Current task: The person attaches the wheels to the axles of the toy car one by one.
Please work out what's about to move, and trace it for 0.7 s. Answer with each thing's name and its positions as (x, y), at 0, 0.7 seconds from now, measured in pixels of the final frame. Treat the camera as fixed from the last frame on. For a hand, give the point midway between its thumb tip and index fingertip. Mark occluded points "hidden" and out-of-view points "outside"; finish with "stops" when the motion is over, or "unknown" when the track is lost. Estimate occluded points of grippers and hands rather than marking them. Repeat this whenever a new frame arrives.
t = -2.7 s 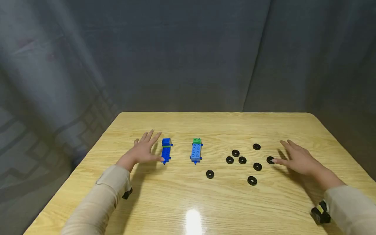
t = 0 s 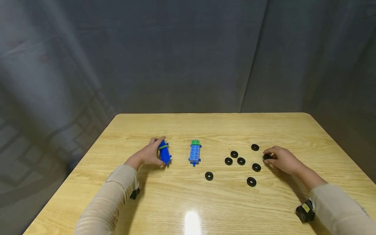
black toy wheel: (267, 157) (258, 154)
right hand: (269, 158) (260, 156)

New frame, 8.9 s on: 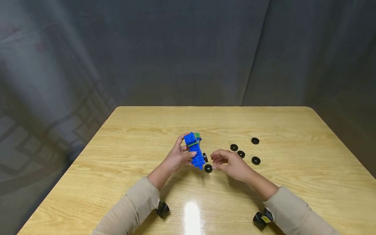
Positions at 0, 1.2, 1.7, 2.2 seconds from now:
dark blue toy car with lime stripe: (194, 151) (187, 146) (188, 148) (189, 149)
black toy wheel: (205, 157) (197, 153) (199, 156) (199, 156)
left hand: (195, 144) (187, 141) (189, 142) (190, 142)
right hand: (214, 163) (208, 173) (210, 172) (210, 165)

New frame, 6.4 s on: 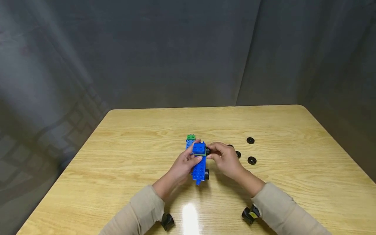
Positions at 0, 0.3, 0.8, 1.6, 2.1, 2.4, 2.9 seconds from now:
dark blue toy car with lime stripe: (199, 163) (203, 162) (206, 163) (205, 168) (202, 163) (200, 162) (200, 160)
black toy wheel: (207, 174) (210, 174) (215, 174) (217, 175) (215, 166) (212, 162) (212, 155)
black toy wheel: (208, 151) (212, 150) (212, 150) (206, 153) (199, 151) (197, 151) (194, 151)
left hand: (203, 148) (205, 147) (206, 145) (203, 154) (197, 151) (196, 152) (193, 154)
right hand: (209, 152) (213, 152) (214, 151) (214, 153) (225, 153) (232, 154) (243, 159)

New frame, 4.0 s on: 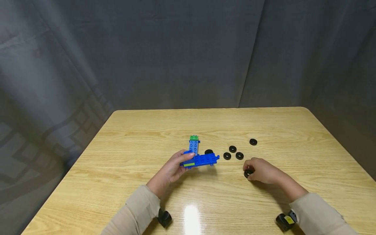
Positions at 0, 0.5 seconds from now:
black toy wheel: (248, 173) (238, 161)
right hand: (249, 178) (239, 163)

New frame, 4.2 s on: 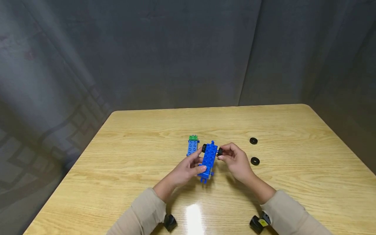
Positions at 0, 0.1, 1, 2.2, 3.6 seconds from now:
dark blue toy car with lime stripe: (208, 162) (208, 162) (206, 160) (208, 160) (201, 158)
black toy wheel: (204, 148) (204, 148) (202, 146) (200, 147) (194, 147)
black toy wheel: (220, 151) (219, 151) (216, 149) (215, 147) (208, 145)
left hand: (206, 158) (206, 158) (205, 156) (206, 154) (198, 152)
right hand: (222, 155) (222, 154) (218, 152) (221, 150) (256, 156)

